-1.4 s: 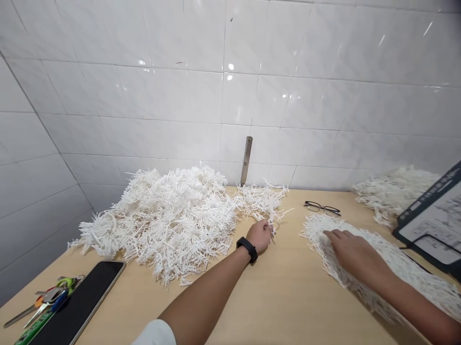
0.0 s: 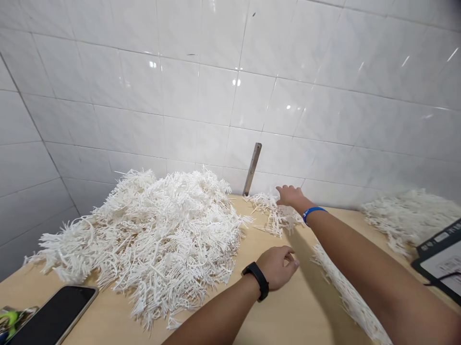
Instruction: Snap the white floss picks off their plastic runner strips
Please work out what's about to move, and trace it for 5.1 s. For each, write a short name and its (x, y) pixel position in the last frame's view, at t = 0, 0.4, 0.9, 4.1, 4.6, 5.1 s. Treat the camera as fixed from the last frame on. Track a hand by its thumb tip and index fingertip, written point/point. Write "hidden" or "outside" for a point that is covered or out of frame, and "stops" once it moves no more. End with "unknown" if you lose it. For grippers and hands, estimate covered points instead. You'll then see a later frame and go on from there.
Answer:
left hand: (298, 263)/(296, 252) (293, 259)/(296, 255) (291, 258)/(296, 259) (310, 287)/(302, 267) unknown
right hand: (278, 199)/(278, 190) (268, 190)/(269, 181) (256, 213)/(244, 211) outside outside outside

